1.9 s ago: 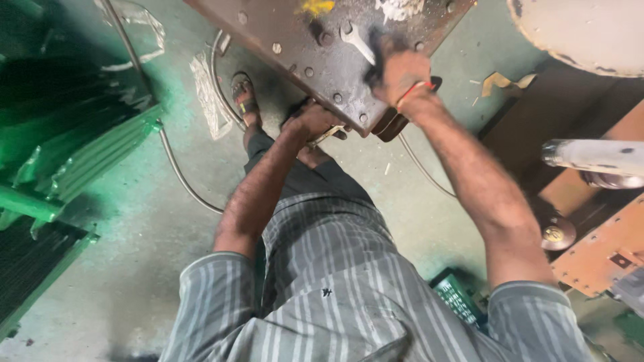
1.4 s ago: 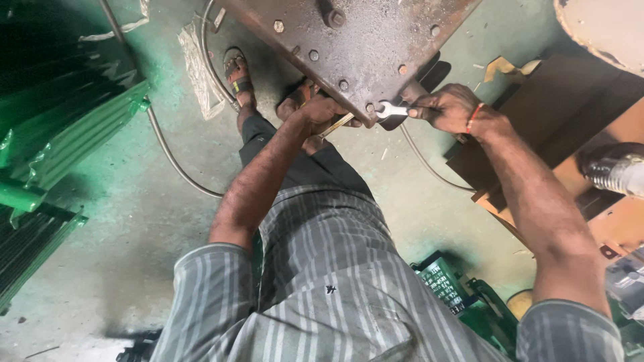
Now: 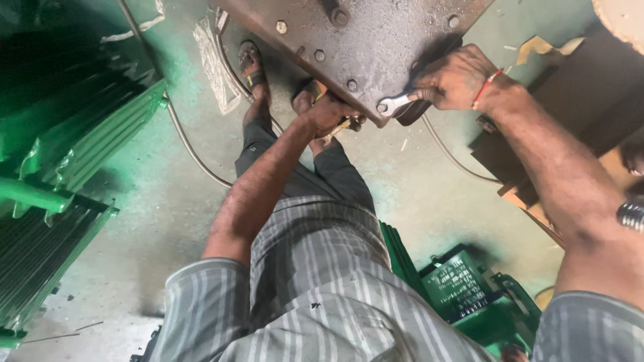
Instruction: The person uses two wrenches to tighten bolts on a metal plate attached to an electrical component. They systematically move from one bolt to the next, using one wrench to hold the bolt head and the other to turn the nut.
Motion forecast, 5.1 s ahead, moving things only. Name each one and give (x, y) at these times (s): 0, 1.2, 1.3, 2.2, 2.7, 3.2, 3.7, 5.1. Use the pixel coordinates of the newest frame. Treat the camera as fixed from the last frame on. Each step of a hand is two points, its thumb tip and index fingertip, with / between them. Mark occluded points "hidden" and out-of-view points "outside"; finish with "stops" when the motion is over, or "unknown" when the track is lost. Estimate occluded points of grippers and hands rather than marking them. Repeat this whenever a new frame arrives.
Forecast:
silver open-ended wrench: (413, 98) (388, 157) (411, 150) (402, 85) (400, 116) (361, 127) (393, 121) (386, 141)
silver open-ended wrench: (338, 129) (353, 130) (348, 134) (341, 137) (337, 139) (343, 122) (337, 128) (340, 117)
left hand: (361, 108)/(363, 103) (378, 90)/(385, 97) (379, 92)/(382, 100) (382, 102)/(375, 100) (394, 96)/(390, 94) (384, 80)/(384, 94) (371, 101)/(372, 106) (340, 116)/(350, 105)
right hand: (424, 97)/(420, 89) (385, 162)/(388, 171) (405, 157)/(418, 161) (414, 88)/(418, 67) (394, 125)/(415, 131) (359, 145)/(365, 147) (393, 136)/(409, 137) (385, 152)/(380, 161)

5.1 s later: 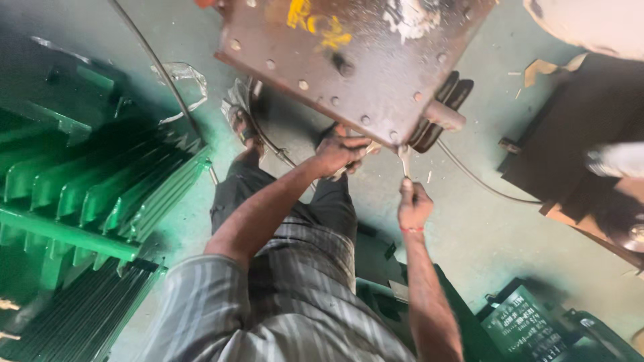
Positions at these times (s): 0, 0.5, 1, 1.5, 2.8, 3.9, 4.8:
silver open-ended wrench: (406, 171) (337, 151) (330, 97) (321, 114) (319, 101) (240, 128) (294, 126)
silver open-ended wrench: (360, 155) (276, 112) (275, 116) (278, 120) stops
left hand: (360, 154)/(368, 143) (284, 93)/(291, 84) (291, 97)/(295, 90) (277, 102)/(277, 88) (284, 96)/(293, 90) (272, 111)/(272, 100) (282, 133)/(294, 113)
right hand: (407, 180)/(404, 190) (342, 158)/(349, 166) (332, 104)/(350, 109) (313, 133)/(317, 141) (324, 111)/(337, 117) (226, 146)/(219, 153) (304, 137)/(294, 143)

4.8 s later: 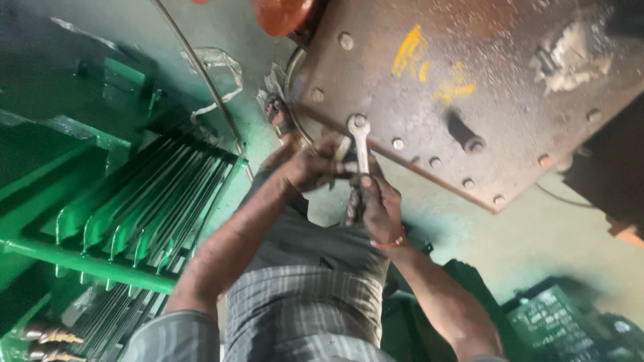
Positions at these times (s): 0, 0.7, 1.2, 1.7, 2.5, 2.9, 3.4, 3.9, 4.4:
silver open-ended wrench: (362, 159) (341, 141) (357, 188) (374, 156) (335, 150) (301, 205) (435, 168) (440, 164) (412, 169)
silver open-ended wrench: (340, 153) (344, 153) (348, 154) (345, 152) (343, 145) (341, 142) (357, 161) (365, 158) (372, 162)
left hand: (347, 165)/(361, 140) (347, 185)/(365, 161) (344, 172)/(367, 139) (350, 177)/(365, 137) (360, 216)/(376, 200) (344, 145)/(353, 135) (372, 149)/(384, 144) (381, 135)/(391, 132) (384, 139)/(403, 128)
right hand: (375, 174)/(361, 177) (322, 130)/(304, 144) (366, 210)/(359, 210) (384, 175)/(375, 182) (309, 145)/(296, 165) (310, 221)/(303, 225) (447, 185)/(450, 184) (454, 170)/(457, 178) (405, 190)/(425, 174)

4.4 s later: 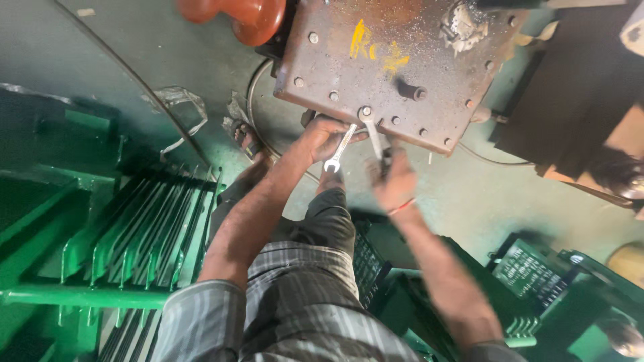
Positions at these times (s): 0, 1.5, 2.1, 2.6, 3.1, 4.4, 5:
silver open-ended wrench: (375, 141) (406, 130) (381, 128) (327, 115) (395, 142) (362, 129) (383, 112)
left hand: (347, 124)/(359, 114) (353, 98)/(357, 103) (358, 111)/(357, 116) (336, 135)/(342, 132) (335, 130)/(347, 118) (360, 88)/(367, 85) (352, 109)/(349, 103)
right hand: (374, 160)/(386, 143) (435, 125)/(435, 136) (389, 148)/(391, 162) (283, 103)/(283, 118) (410, 155)/(404, 152) (357, 150)/(370, 149) (394, 125)/(402, 111)

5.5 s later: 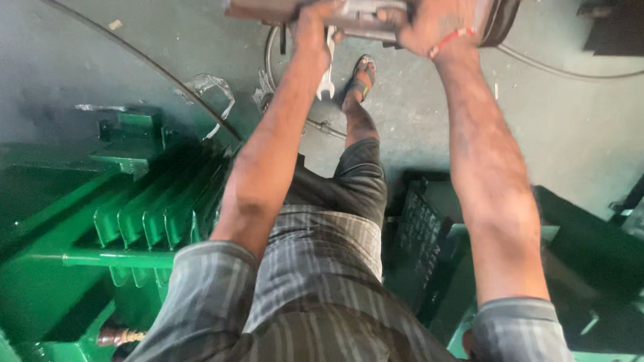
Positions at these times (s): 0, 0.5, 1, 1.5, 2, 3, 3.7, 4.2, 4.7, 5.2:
silver open-ended wrench: (374, 6) (363, 41) (425, 71) (427, 5) (396, 57) (415, 36) (435, 29) outside (406, 9) (395, 55)
silver open-ended wrench: (328, 64) (332, 68) (314, 81) (360, 77) (373, 74) (363, 73) (349, 68) (359, 62) (353, 61) (351, 71)
left hand: outside outside (323, 69)/(327, 58) (369, 46)/(377, 41) (369, 30)/(374, 15) (359, 46)/(367, 39) (364, 46)/(370, 44) (369, 20)/(363, 30) outside (364, 0)/(371, 5)
right hand: (378, 17)/(404, 12) (369, 61)/(386, 62) (431, 72)/(443, 77) outside (397, 68)/(387, 64) (428, 39)/(424, 40) (455, 35)/(444, 32) outside (399, 17)/outside (403, 70)/(419, 76)

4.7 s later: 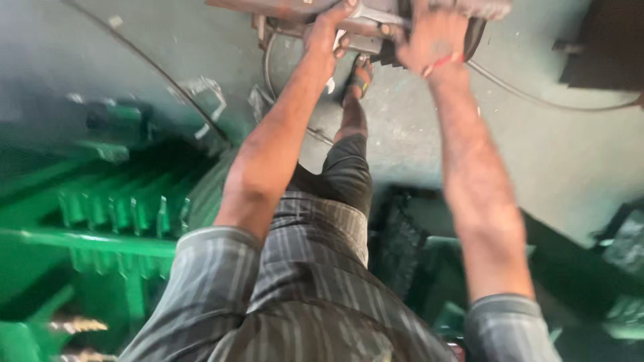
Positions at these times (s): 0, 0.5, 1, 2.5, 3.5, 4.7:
silver open-ended wrench: (382, 17) (373, 60) (376, 11) (374, 46) (425, 21) (343, 102)
silver open-ended wrench: (333, 62) (332, 73) (333, 72) (335, 62) (356, 91) (367, 85)
left hand: outside/(351, 4) (346, 8)/(353, 13) (345, 34)/(346, 47) outside/(343, 8) (366, 69)/(369, 69) (377, 50)/(387, 48)
right hand: (375, 23)/(408, 8) (380, 74)/(395, 81) (392, 3)/outside (377, 52)/(392, 58) (440, 6)/outside (352, 129)/(347, 120)

